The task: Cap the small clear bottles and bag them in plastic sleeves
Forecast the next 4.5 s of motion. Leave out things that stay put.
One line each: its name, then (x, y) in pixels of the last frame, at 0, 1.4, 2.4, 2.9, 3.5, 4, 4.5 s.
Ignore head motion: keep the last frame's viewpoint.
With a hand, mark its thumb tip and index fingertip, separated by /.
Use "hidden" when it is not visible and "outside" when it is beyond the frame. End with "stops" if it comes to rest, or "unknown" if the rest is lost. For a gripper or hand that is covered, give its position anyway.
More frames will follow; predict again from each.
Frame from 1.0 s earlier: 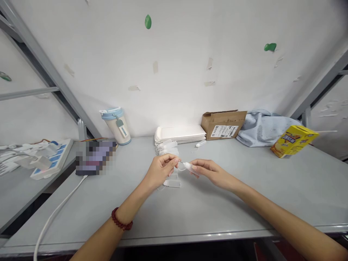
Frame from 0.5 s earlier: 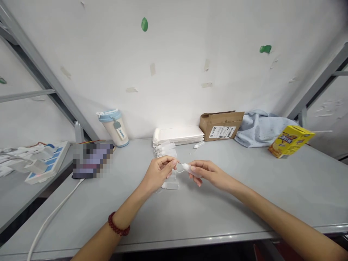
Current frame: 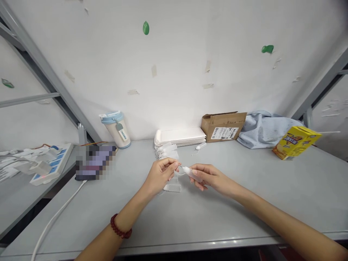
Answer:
small clear bottle with cap loop: (188, 171) (189, 171) (189, 170) (190, 171) (170, 153) (170, 149) (170, 148)
left hand: (180, 162)/(181, 168) (180, 163)/(181, 170) (181, 164)/(183, 172) (183, 169)/(183, 177) (163, 153)/(161, 161) (160, 152)/(162, 156) (158, 151)/(159, 153)
right hand: (193, 171)/(190, 180) (194, 170)/(191, 179) (193, 170)/(191, 178) (193, 169)/(189, 174) (203, 153)/(200, 144) stops

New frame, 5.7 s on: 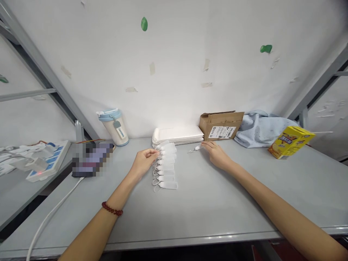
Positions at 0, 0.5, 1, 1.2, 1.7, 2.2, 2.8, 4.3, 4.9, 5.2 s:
small clear bottle with cap loop: (199, 147) (201, 149) (199, 148) (193, 152) (186, 159) (185, 161) (186, 161) (186, 164) stops
left hand: (162, 152)/(160, 155) (158, 150)/(157, 153) (161, 151)/(161, 153) (167, 155)/(169, 154) (176, 160)/(178, 164) (175, 160)/(177, 165) (175, 160)/(175, 168) (179, 165)/(180, 170) (180, 166)/(179, 174) (182, 169)/(181, 173)
right hand: (213, 154)/(199, 145) (206, 151)/(201, 147) (203, 151)/(200, 149) (199, 155)/(195, 151) (193, 162)/(190, 158) (192, 165)/(189, 161) (192, 165)/(189, 161) (192, 167)/(188, 165) stops

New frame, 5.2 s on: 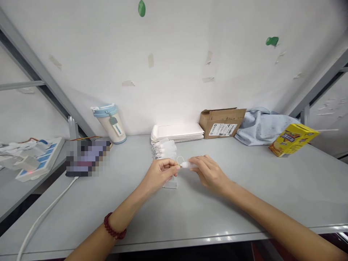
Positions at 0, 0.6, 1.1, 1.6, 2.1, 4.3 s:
small clear bottle with cap loop: (186, 165) (188, 162) (187, 163) (186, 167) (186, 164) (163, 144)
left hand: (182, 168)/(182, 172) (181, 164)/(181, 168) (180, 164)/(179, 169) (184, 169)/(182, 174) (177, 163)/(178, 166) (152, 145)/(156, 143)

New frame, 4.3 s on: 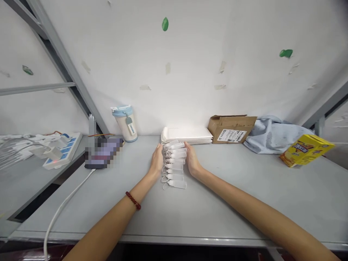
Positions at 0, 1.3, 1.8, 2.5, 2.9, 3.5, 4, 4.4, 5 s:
small clear bottle with cap loop: (177, 146) (177, 146) (177, 146) (177, 146) (177, 146) (177, 146) (177, 146) (174, 145) (169, 145)
white plastic sleeve: (187, 133) (187, 133) (185, 133) (188, 138) (211, 159) (211, 161) (218, 158) stops
left hand: (162, 145)/(165, 144) (158, 144)/(161, 141) (149, 142)/(152, 139) (152, 132)/(163, 133) (189, 162)/(190, 164) (191, 164)/(184, 175) (175, 157)/(171, 152) (174, 157)/(173, 153) (169, 147)/(166, 145)

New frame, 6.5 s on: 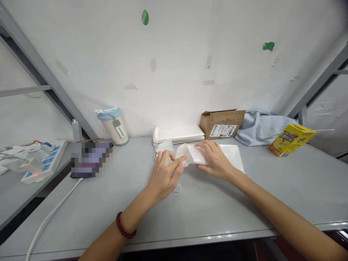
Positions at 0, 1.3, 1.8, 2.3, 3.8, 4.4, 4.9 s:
white plastic sleeve: (210, 156) (214, 152) (218, 148) (227, 151) (215, 155) stops
left hand: (181, 165)/(187, 157) (153, 146)/(156, 141) unknown
right hand: (198, 163)/(194, 148) (199, 156)/(198, 141) (205, 151)/(205, 137) (204, 152)/(204, 138) (200, 159)/(197, 146) stops

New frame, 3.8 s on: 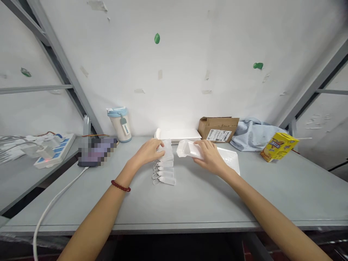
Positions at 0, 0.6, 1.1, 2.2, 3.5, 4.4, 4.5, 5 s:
small clear bottle with cap loop: hidden hidden (161, 138) (175, 151) hidden hidden hidden hidden
white plastic sleeve: (209, 154) (209, 155) (209, 155) (207, 156) (208, 155) (206, 155) (206, 155) (202, 156)
small clear bottle with cap loop: hidden hidden (166, 145) (149, 150) hidden (169, 145) (170, 145) hidden
left hand: (162, 151)/(164, 148) (163, 152)/(164, 149) (164, 141)/(161, 140) (178, 152)/(177, 155) unknown

